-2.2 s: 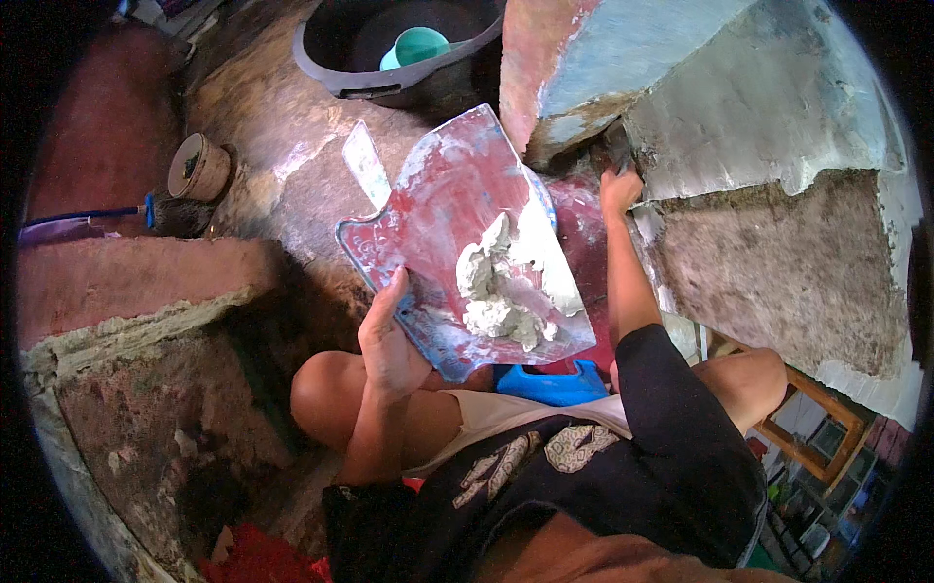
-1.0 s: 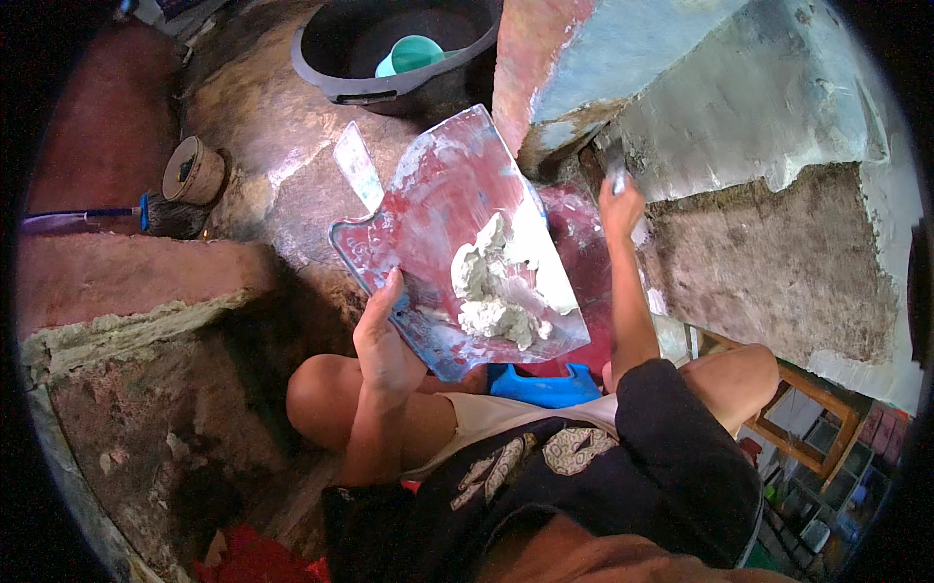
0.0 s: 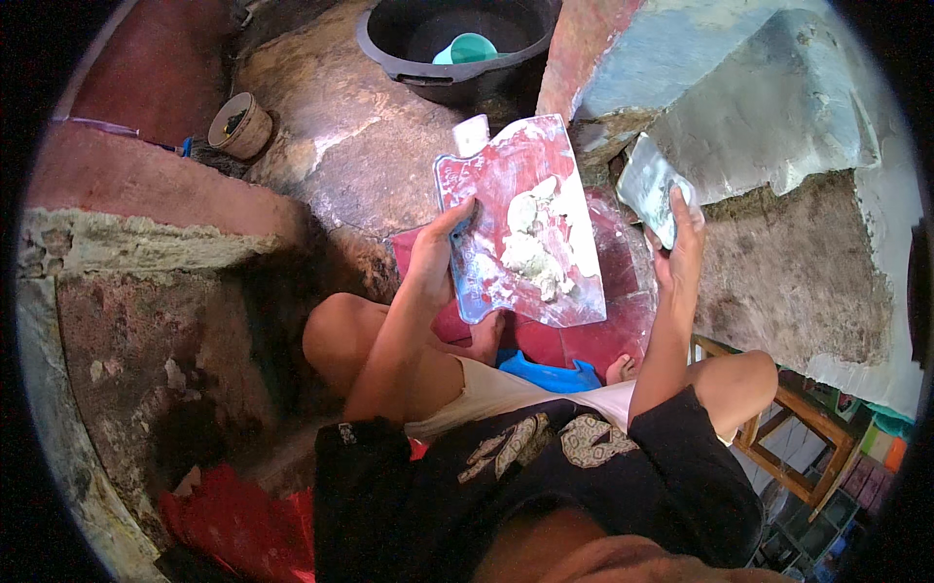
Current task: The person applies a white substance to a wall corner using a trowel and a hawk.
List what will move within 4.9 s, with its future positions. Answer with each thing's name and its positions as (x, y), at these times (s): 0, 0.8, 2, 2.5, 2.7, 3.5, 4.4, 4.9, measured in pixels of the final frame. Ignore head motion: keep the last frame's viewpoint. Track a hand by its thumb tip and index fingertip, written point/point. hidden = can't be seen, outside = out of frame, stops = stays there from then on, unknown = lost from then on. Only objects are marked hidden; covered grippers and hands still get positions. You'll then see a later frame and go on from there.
red plastic board (hawk) with white putty: (522, 226) (525, 258) (497, 190) (532, 223) (522, 224) (477, 203) stops
flat rectangular metal trowel blade: (654, 187) (632, 222) (622, 235) (628, 206) (609, 221) (632, 183) (649, 199) (636, 162)
left hand: (468, 200)/(490, 203) (477, 217)/(501, 219) (457, 209)/(464, 195) (495, 226)/(506, 218) (482, 215)/(496, 215) (415, 199)/(431, 188) (426, 199)/(442, 191) (429, 199)/(445, 194)
right hand: (673, 188)/(667, 178) (645, 208)/(637, 203) (644, 248)/(650, 228) (644, 223)/(653, 205) (634, 238)/(641, 221) (635, 194)/(630, 186) (649, 207)/(650, 196) (639, 176)/(637, 167)

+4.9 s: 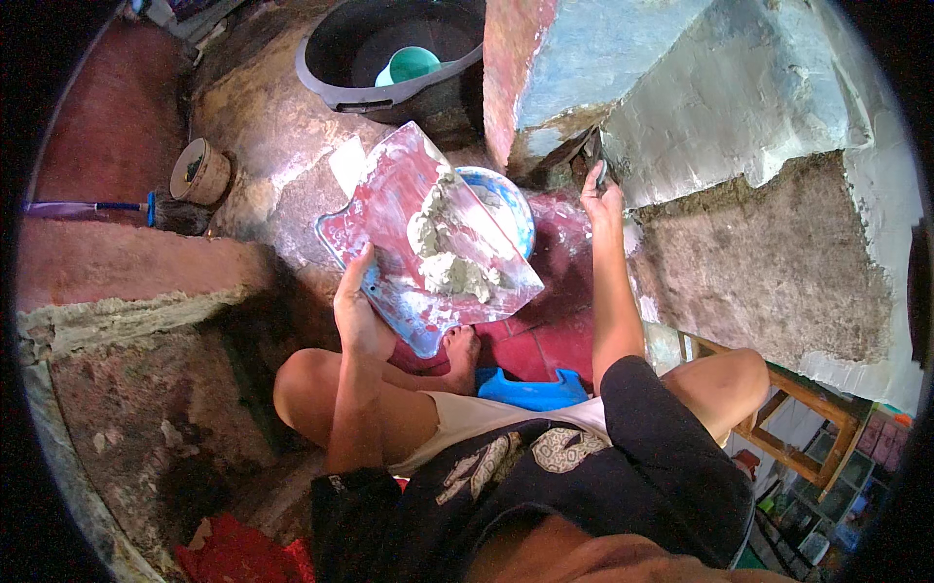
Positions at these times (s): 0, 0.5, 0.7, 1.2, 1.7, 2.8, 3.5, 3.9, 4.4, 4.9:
red plastic board (hawk) with white putty: (423, 240) (428, 242) (425, 243) (453, 252) (473, 268) (295, 267) (310, 275) (308, 276) (303, 273) (316, 266)
flat rectangular metal trowel blade: (600, 157) (607, 155) (619, 180) (597, 196) (549, 243) (590, 174) (610, 144) (609, 148) (630, 198) (609, 153)
left hand: (365, 250)/(383, 240) (370, 252)/(386, 238) (368, 254)/(384, 241) (389, 250)/(408, 243) (400, 255)/(431, 240) (220, 311)/(219, 281) (233, 314)/(222, 292) (244, 312)/(219, 290) (231, 309)/(225, 290) (246, 302)/(231, 277)
right hand: (605, 172)/(601, 163) (621, 171)/(621, 161) (624, 194)/(625, 186) (609, 220)/(606, 210) (593, 264)/(572, 250) (601, 191)/(581, 179) (606, 169)/(612, 169) (608, 182)/(614, 184) (631, 227)/(632, 219) (606, 177)/(603, 170)

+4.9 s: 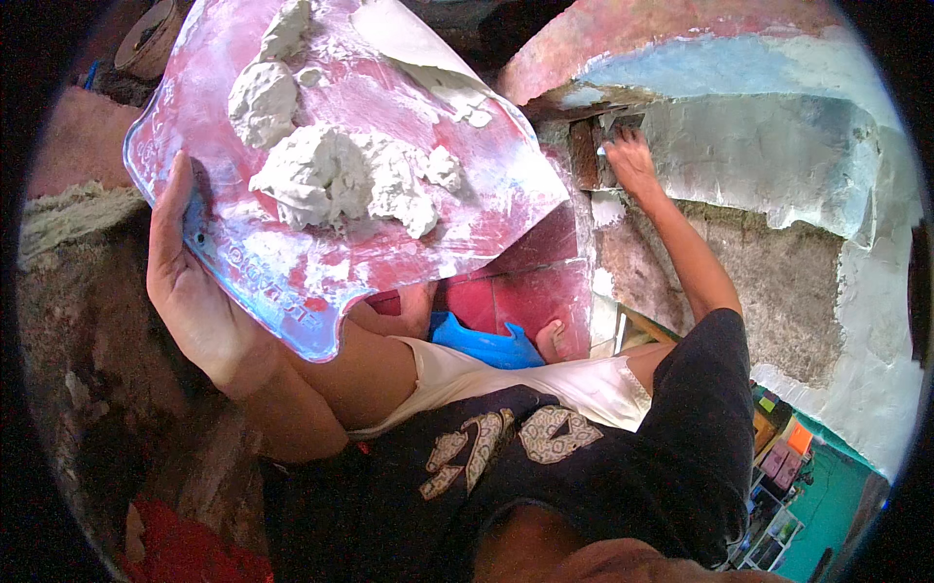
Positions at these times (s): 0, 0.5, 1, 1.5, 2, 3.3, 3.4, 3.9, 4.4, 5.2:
red plastic board (hawk) with white putty: (336, 157) (329, 163) (337, 163) (337, 165) hidden (351, 171) (352, 167) stops
flat rectangular metal trowel blade: (623, 131) (625, 128) (607, 131) (598, 130) (592, 137) (616, 179) (612, 158) (623, 174) (621, 128) (630, 178)
right hand: (613, 152)/(611, 144) (615, 161)/(616, 161) (601, 155)/(602, 149) (588, 163)/(586, 154) (586, 156)/(588, 155) (609, 205)/(603, 193) (610, 175)/(607, 164) (614, 198)/(615, 189) (610, 165)/(614, 167) (615, 203)/(619, 203)

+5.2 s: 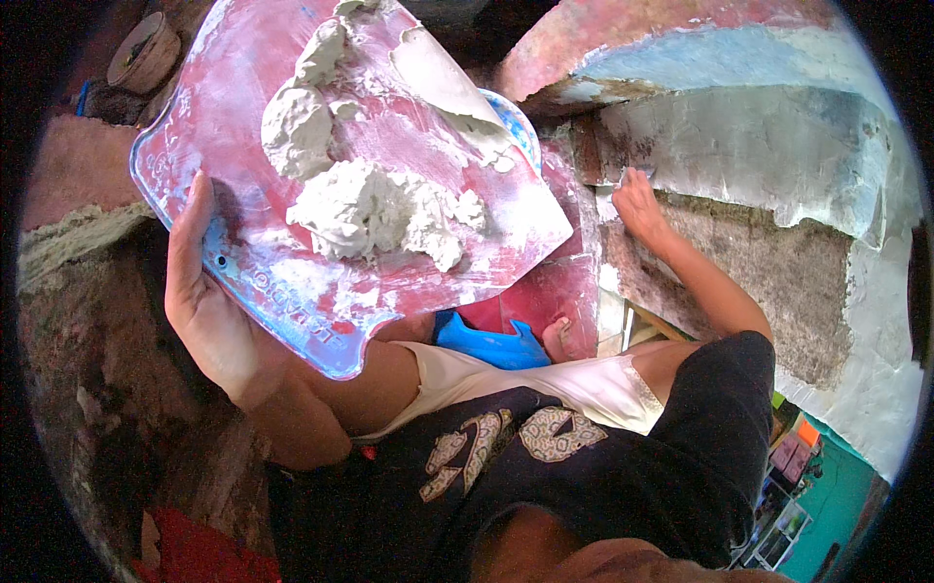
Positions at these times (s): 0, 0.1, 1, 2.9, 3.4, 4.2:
red plastic board (hawk) with white putty: (346, 182) (345, 182) (555, 231) (518, 290) (520, 290) (523, 273)
flat rectangular metal trowel blade: (635, 175) (630, 174) (715, 214) (731, 223) (679, 213) (686, 202)
left hand: (216, 233)/(204, 177) (214, 225)/(202, 174) (483, 181)/(503, 181) (460, 207)/(500, 203) (450, 208)/(505, 203) (456, 203)/(500, 193)
right hand: (619, 201)/(623, 200) (613, 192)/(617, 191) (723, 247)/(737, 231) (718, 287)/(752, 300) (659, 282)/(667, 277) (644, 260)/(672, 265)

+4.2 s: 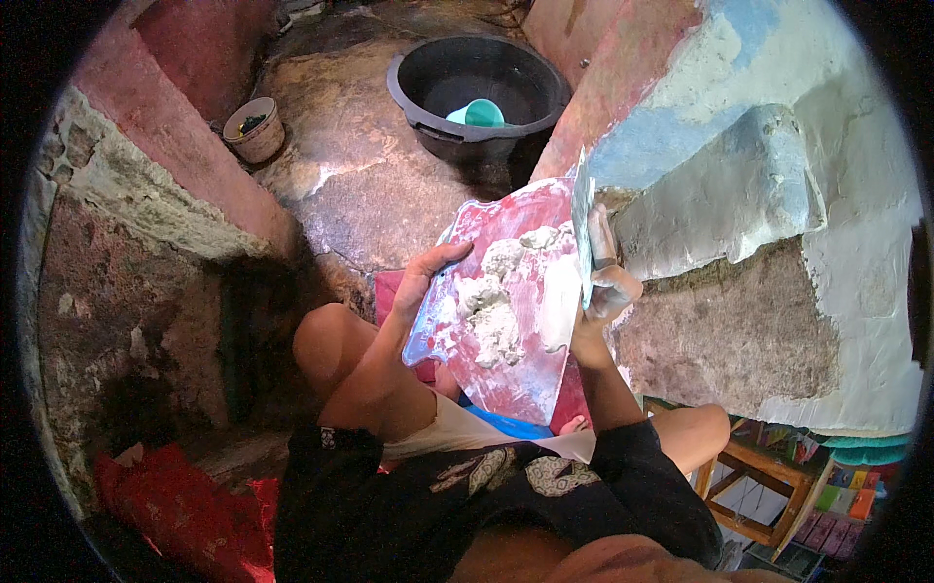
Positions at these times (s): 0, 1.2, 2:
red plastic board (hawk) with white putty: (501, 294) (495, 330) (493, 332)
flat rectangular metal trowel blade: (584, 226) (626, 244) (620, 252)
left hand: (459, 245)/(485, 245) (471, 277)/(480, 283) (474, 273)/(483, 281)
right hand: (564, 267)/(589, 271) (644, 223)/(640, 204) (634, 227)/(629, 205)

